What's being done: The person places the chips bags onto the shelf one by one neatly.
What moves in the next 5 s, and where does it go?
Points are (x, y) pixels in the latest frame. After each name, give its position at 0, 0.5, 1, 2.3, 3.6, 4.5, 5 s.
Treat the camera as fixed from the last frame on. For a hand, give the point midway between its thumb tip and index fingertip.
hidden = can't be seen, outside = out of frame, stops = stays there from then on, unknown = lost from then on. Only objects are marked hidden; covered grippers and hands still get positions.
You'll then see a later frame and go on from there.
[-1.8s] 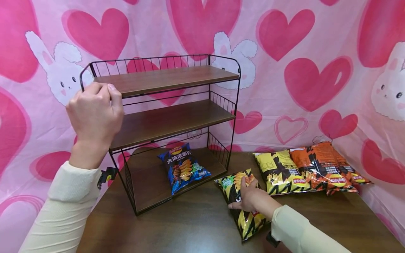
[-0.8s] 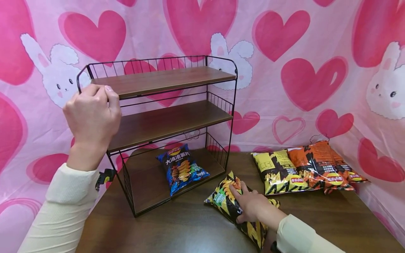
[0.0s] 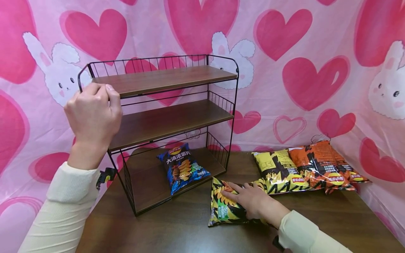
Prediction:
right hand: (235, 207) (235, 206) (235, 204) (231, 200) (238, 206) (233, 187) (228, 194)

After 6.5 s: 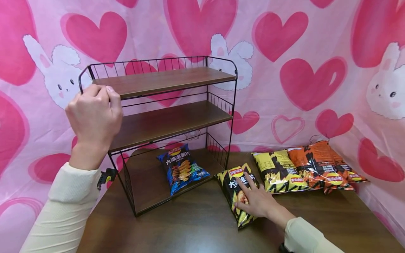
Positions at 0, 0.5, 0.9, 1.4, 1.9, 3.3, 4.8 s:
yellow and black chips bag: (241, 193) (240, 191) (240, 189) (241, 188) (240, 168) (212, 115) (199, 112)
right hand: (236, 193) (237, 191) (238, 188) (240, 186) (242, 165) (214, 111) (197, 112)

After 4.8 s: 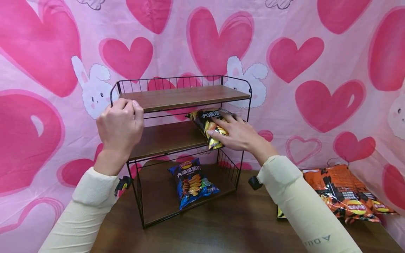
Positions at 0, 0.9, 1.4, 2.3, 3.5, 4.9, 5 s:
yellow and black chips bag: (213, 126) (210, 125) (204, 124) (202, 123) (190, 126) (153, 133) (152, 133)
right hand: (211, 125) (222, 130) (212, 128) (206, 121) (191, 122) (152, 125) (156, 121)

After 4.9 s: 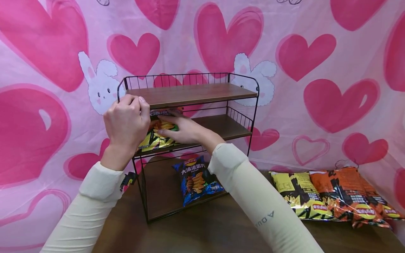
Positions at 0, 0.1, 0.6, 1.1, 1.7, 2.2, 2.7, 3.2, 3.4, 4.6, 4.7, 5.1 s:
yellow and black chips bag: (299, 195) (299, 195) (299, 195) (299, 195) (299, 195) (299, 195) (298, 192) (284, 189) (274, 188) (277, 185) stops
right hand: (157, 122) (161, 118) (196, 124) (228, 149) (270, 166) (286, 176) (287, 183) (274, 183) (265, 183) (264, 182) (264, 183) (271, 177)

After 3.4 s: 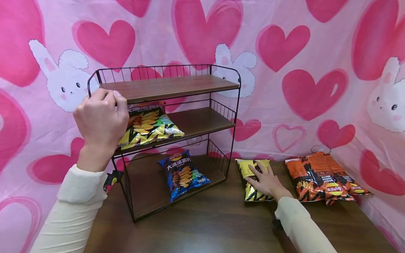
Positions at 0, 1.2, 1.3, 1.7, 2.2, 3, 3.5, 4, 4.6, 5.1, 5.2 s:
right hand: (249, 173) (248, 173) (248, 173) (255, 167) (253, 173) (251, 178) (248, 177) (247, 180) (249, 180) stops

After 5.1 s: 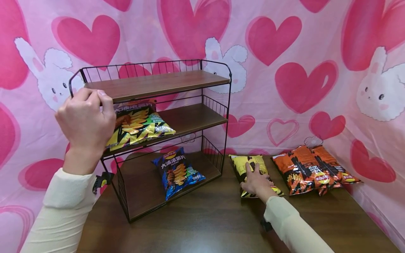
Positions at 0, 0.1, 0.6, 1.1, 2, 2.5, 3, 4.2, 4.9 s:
right hand: (245, 175) (246, 175) (249, 174) (252, 172) (251, 169) (250, 169) (250, 168) (255, 169) (263, 178)

